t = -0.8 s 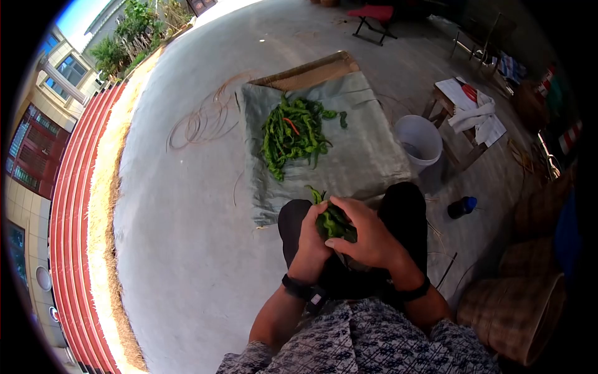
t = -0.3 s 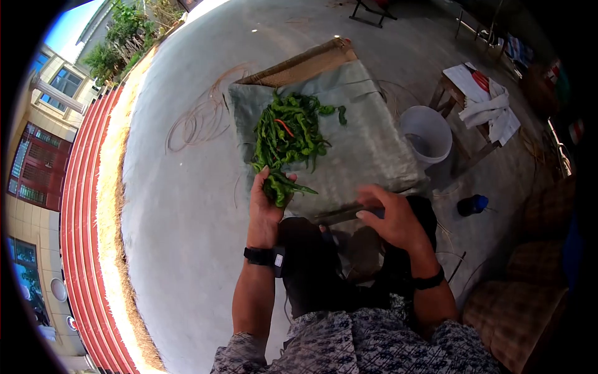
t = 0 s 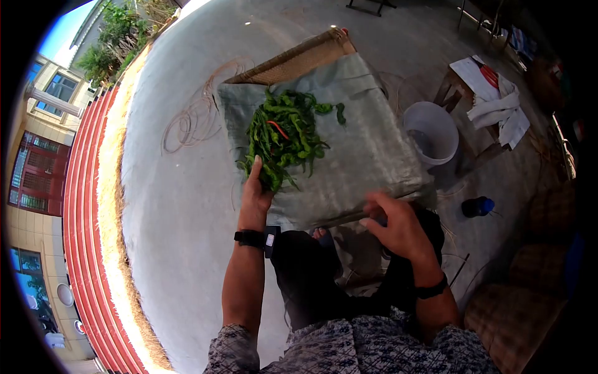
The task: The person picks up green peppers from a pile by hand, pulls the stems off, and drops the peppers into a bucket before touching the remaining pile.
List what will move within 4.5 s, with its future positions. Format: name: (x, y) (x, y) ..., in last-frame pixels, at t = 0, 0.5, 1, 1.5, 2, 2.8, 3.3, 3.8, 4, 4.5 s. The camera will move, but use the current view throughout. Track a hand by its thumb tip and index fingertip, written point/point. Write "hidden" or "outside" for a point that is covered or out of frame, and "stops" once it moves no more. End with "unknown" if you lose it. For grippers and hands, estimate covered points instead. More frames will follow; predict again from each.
pile of green peppers: (285, 129) (288, 132) (291, 135) (288, 138) (288, 140) (299, 142) (304, 139) (305, 138) stops
left hand: (256, 157)/(268, 157) (269, 144)/(257, 141) (284, 121)/(273, 107) (307, 120)/(284, 109) (341, 159)/(344, 134) (279, 137)/(253, 133) (300, 144)/(278, 122) (320, 151)/(315, 124) (315, 157)/(311, 132) (279, 120)/(273, 112)
right hand: (365, 223)/(369, 198) (372, 224)/(374, 199) (378, 222)/(380, 199) (379, 221)/(381, 197) (375, 222)/(377, 197) (375, 222)/(375, 197) (370, 222)/(372, 198) (364, 222)/(364, 199) stops

